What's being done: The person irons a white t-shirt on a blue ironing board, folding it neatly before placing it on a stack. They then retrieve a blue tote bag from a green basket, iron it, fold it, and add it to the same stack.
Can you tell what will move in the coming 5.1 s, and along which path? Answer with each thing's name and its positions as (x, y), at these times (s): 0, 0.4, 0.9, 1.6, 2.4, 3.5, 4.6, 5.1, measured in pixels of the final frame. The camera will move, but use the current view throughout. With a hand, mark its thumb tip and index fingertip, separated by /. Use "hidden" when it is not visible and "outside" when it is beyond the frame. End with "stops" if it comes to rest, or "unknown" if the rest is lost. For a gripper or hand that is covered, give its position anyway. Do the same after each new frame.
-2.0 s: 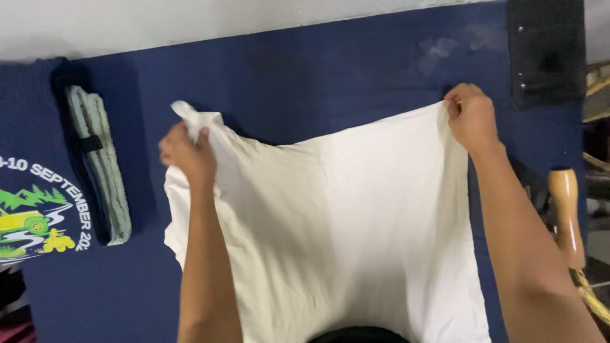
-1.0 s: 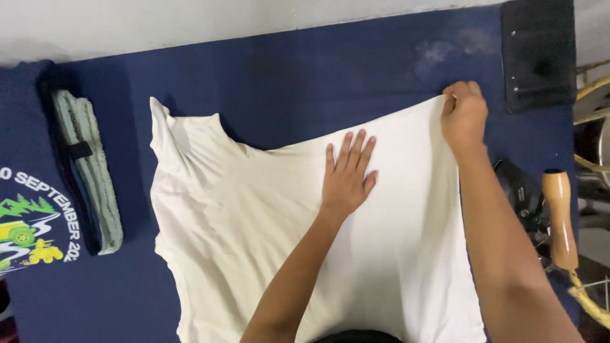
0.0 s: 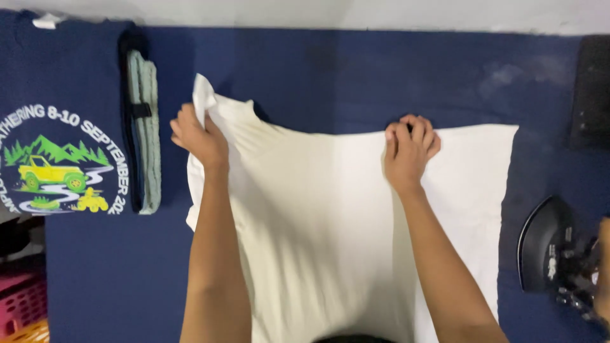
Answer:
white t-shirt: (348, 238) (351, 234) (354, 234) (356, 237) (351, 235) (353, 245) (338, 242) (316, 265)
black steam iron with wooden handle: (564, 252) (564, 252) (564, 252) (564, 252) (564, 252) (564, 252) (344, 160) (320, 198)
left hand: (205, 113)/(200, 114) (284, 128)/(300, 109) (272, 128)/(279, 126) (298, 145)/(288, 137) (306, 129)/(308, 121) (272, 136)/(264, 130) (233, 105)/(235, 98) (187, 209)/(178, 211)
right hand: (386, 134)/(392, 136) (498, 126)/(500, 103) (521, 130)/(513, 125) (517, 125)/(509, 119) (518, 134)/(513, 123) (535, 187)/(533, 191) (324, 155)/(348, 145) (294, 185)/(343, 140)

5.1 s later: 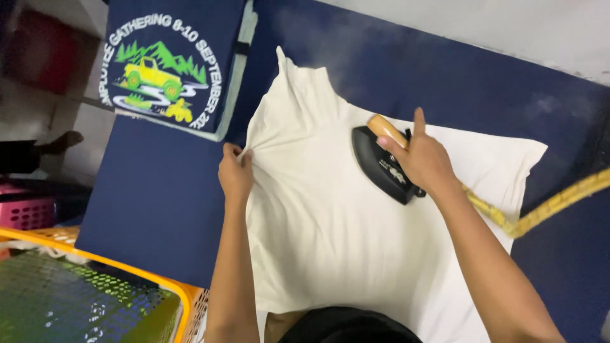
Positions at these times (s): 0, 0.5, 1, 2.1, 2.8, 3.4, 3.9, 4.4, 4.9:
white t-shirt: (367, 219) (348, 229) (340, 219) (363, 228) (345, 222) (349, 226) (357, 221) (368, 219) (349, 208)
black steam iron with wooden handle: (387, 160) (340, 169) (282, 151) (557, 274) (446, 227) (262, 214) (266, 274) (342, 295) (552, 314)
left hand: (248, 152)/(240, 152) (262, 146)/(268, 135) (223, 206)/(217, 208) (222, 166)/(216, 166) (212, 178)/(216, 156) (213, 273)/(209, 272) (249, 329)/(248, 322) (233, 340)/(235, 336) (216, 314)/(216, 319)
right hand: (374, 139)/(419, 116) (328, 159)/(350, 152) (257, 145)/(284, 137) (566, 249)/(586, 272) (453, 206)/(458, 229) (239, 219)/(268, 209) (240, 292)/(262, 269) (314, 315)/(336, 297) (590, 310)/(604, 313)

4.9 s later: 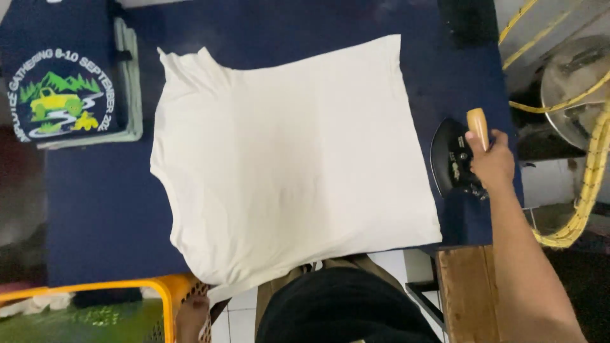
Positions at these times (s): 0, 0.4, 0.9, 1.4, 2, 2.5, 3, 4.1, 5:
white t-shirt: (291, 162) (293, 156) (295, 147) (284, 108) (295, 121) (301, 140) (290, 154) (234, 167) (280, 172)
black steam iron with wooden handle: (461, 157) (474, 153) (474, 153) (474, 153) (474, 153) (474, 153) (467, 159) (233, 218) (383, 206)
left hand: (203, 296)/(207, 303) (168, 90)/(157, 77) (197, 56)/(189, 51) (217, 47)/(200, 12) (220, 247)/(207, 252) (208, 274)/(200, 273) (178, 213)/(179, 216) (178, 249)/(156, 239) (205, 287)/(210, 282)
right hand: (471, 132)/(491, 133) (417, 58)/(406, 47) (394, 32)/(392, 37) (387, 39)/(397, 11) (425, 204)/(433, 205) (446, 215)/(451, 213) (472, 134)/(490, 135) (211, 228)/(229, 203) (379, 217)/(386, 204)

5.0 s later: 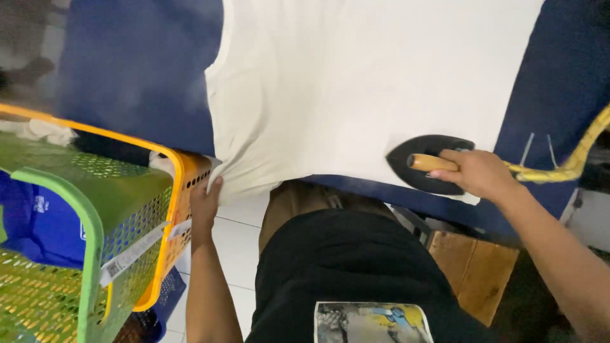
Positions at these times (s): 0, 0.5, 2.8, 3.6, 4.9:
white t-shirt: (362, 76) (372, 76) (376, 61) (370, 89) (378, 43)
black steam iron with wooden handle: (434, 165) (423, 176) (556, 100) stops
left hand: (219, 177)/(222, 175) (201, 174)/(206, 181) (218, 142)/(228, 157) (203, 189)/(204, 182) (210, 88)/(204, 87)
right hand: (432, 172)/(438, 163) (417, 191)/(432, 181) (465, 183)/(488, 183) (486, 216)/(484, 217) (491, 150)/(494, 161)

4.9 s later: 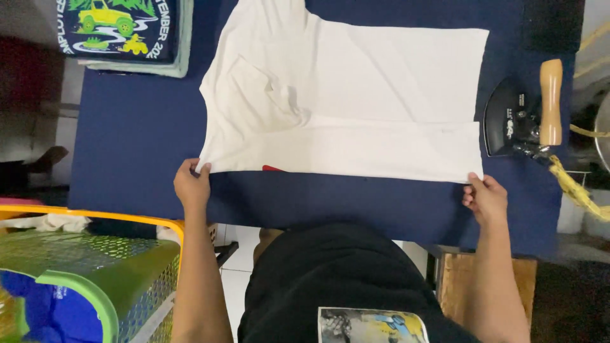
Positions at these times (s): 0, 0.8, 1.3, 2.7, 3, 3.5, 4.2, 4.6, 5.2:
white t-shirt: (343, 105) (336, 108) (342, 104) (342, 110) (346, 114) (346, 114) (346, 114) (346, 114) (339, 117)
black steam iron with wooden handle: (522, 116) (522, 116) (522, 116) (522, 116) (522, 116) (522, 116) (493, 153) (390, 166) (527, 172)
left hand: (205, 163)/(200, 162) (204, 167)/(199, 163) (204, 161)/(201, 162) (372, 143)/(373, 141) (402, 171)/(403, 148) (413, 181)/(414, 147) (281, 144)/(276, 125) (213, 165)/(193, 150) (204, 179)/(198, 181)
right hand: (470, 174)/(475, 184) (476, 170)/(473, 179) (472, 172)/(469, 184) (464, 152)/(461, 145) (444, 161)/(450, 146) (461, 159)/(482, 137) (503, 133)/(503, 125) (381, 167)/(396, 165) (550, 145)/(571, 148)

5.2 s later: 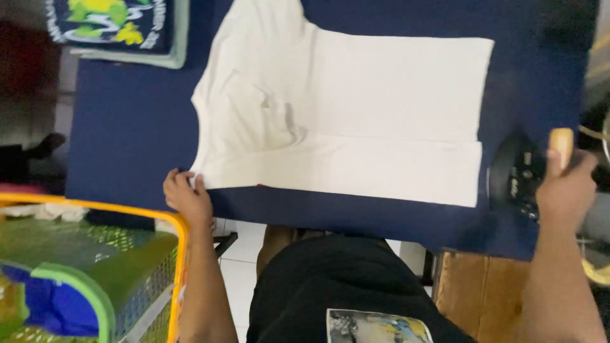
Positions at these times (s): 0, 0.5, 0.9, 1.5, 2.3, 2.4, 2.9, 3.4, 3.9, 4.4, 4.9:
white t-shirt: (338, 114) (354, 114) (346, 111) (342, 117) (338, 119) (338, 119) (338, 119) (344, 117) (340, 117) (340, 146) (332, 141)
left hand: (198, 175)/(192, 177) (252, 161)/(238, 135) (246, 133)/(252, 131) (211, 138)/(199, 131) (230, 150)/(214, 128) (236, 151)/(220, 127) (233, 123)/(222, 101) (212, 55)/(215, 48) (213, 39)/(211, 30) (214, 137)/(213, 134) (219, 138)/(214, 133)
right hand: (555, 151)/(577, 155) (278, 119)/(282, 104) (274, 115)/(274, 96) (281, 175)/(274, 171) (262, 173)/(264, 137) (264, 179)/(261, 147) (401, 163)/(420, 140) (473, 50)/(472, 34) (497, 83)/(494, 77) (471, 162)/(463, 152) (290, 115)/(290, 111)

